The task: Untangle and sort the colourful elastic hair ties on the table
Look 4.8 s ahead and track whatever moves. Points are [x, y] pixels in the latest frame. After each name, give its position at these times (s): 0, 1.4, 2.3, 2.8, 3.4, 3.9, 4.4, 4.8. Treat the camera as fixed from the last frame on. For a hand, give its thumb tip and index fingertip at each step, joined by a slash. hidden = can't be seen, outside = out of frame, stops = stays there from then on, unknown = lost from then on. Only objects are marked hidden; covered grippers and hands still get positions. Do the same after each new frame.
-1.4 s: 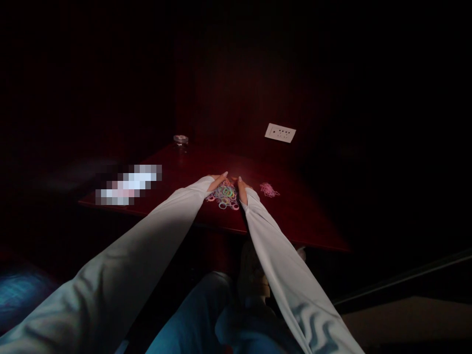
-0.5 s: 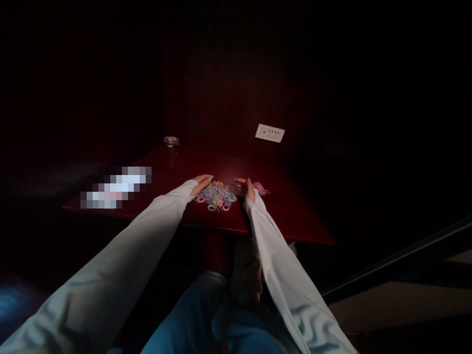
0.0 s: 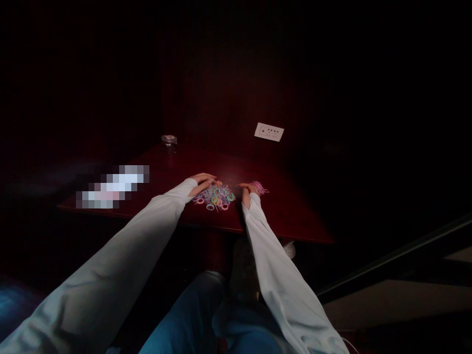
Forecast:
left hand: [213, 179]/[216, 183] [209, 192]/[219, 193] [209, 188]/[217, 191] [206, 182]/[211, 188] stops
right hand: [243, 189]/[237, 187] [234, 192]/[226, 190] [230, 194]/[221, 194] [232, 192]/[223, 191] [229, 194]/[221, 191] [223, 195]/[217, 190] [219, 191]/[218, 189] [215, 192]/[217, 189]

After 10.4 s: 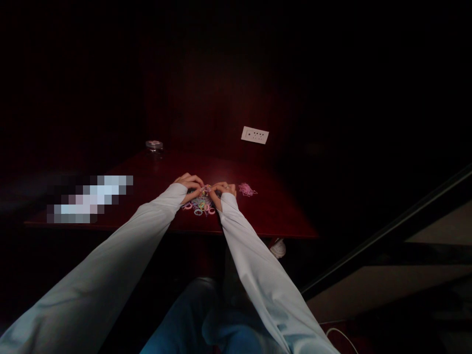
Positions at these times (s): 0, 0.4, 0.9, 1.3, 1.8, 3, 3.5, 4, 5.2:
pink hair tie: [206, 187] [206, 187] [206, 187] [206, 187] [207, 187] [209, 187] [214, 187] stops
right hand: [206, 187]/[207, 193] [208, 188]/[209, 193] [207, 187]/[207, 193] [207, 186]/[206, 192] [205, 188]/[204, 193] [209, 187]/[209, 193] [216, 185]/[215, 192] [221, 185]/[219, 190] [214, 184]/[212, 191]

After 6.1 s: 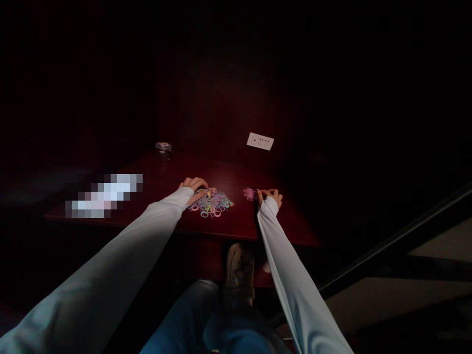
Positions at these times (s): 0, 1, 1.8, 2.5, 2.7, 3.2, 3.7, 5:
left hand: [204, 190]/[207, 189] [204, 195]/[204, 186] [206, 207]/[198, 190] [210, 211]/[211, 200] stops
right hand: [259, 190]/[258, 193] [257, 187]/[252, 193] [228, 196]/[224, 202] [224, 198]/[218, 200] [223, 197]/[218, 197] [224, 197]/[218, 200] [221, 197]/[216, 199] [218, 198]/[217, 196]

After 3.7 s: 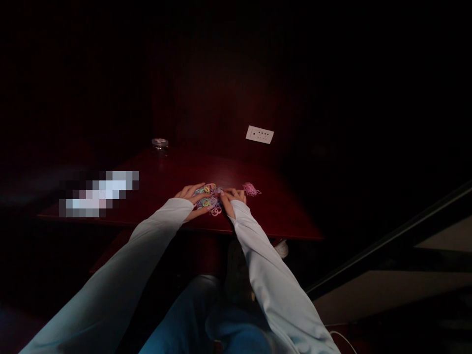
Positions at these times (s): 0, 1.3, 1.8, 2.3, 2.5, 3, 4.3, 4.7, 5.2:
left hand: [209, 207]/[211, 195] [210, 207]/[212, 197] [209, 208]/[212, 197] [210, 208]/[212, 196] [210, 207]/[212, 196] [207, 203]/[209, 194] [206, 203]/[208, 195] [205, 202]/[207, 191] [202, 199]/[202, 188]
right hand: [220, 193]/[215, 195] [217, 193]/[216, 191] [215, 193]/[215, 192] [216, 190]/[216, 191] [216, 188]/[216, 190] [238, 183]/[238, 185] [223, 190]/[219, 190] [216, 192]/[212, 190] [217, 190]/[213, 192]

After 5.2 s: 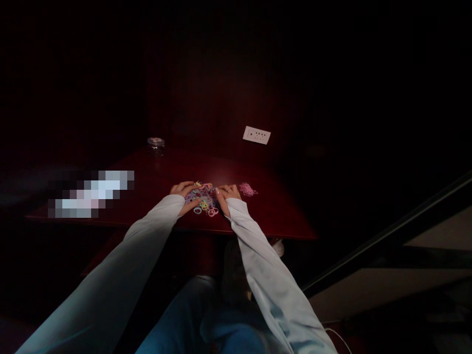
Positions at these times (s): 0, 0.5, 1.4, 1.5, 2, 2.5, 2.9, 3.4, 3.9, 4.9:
left hand: [198, 199]/[199, 188] [198, 198]/[198, 186] [205, 206]/[206, 196] [205, 206]/[207, 197] [193, 191]/[195, 191] [191, 195]/[194, 191] [182, 190]/[187, 184] [174, 188]/[182, 183] stops
right hand: [214, 190]/[209, 192] [210, 186]/[203, 185] [216, 183]/[208, 183] [210, 186]/[202, 184] [211, 186]/[204, 190] [213, 184]/[205, 192] [208, 190]/[201, 189] [190, 208]/[183, 200] [186, 211]/[180, 206] [204, 189]/[199, 191]

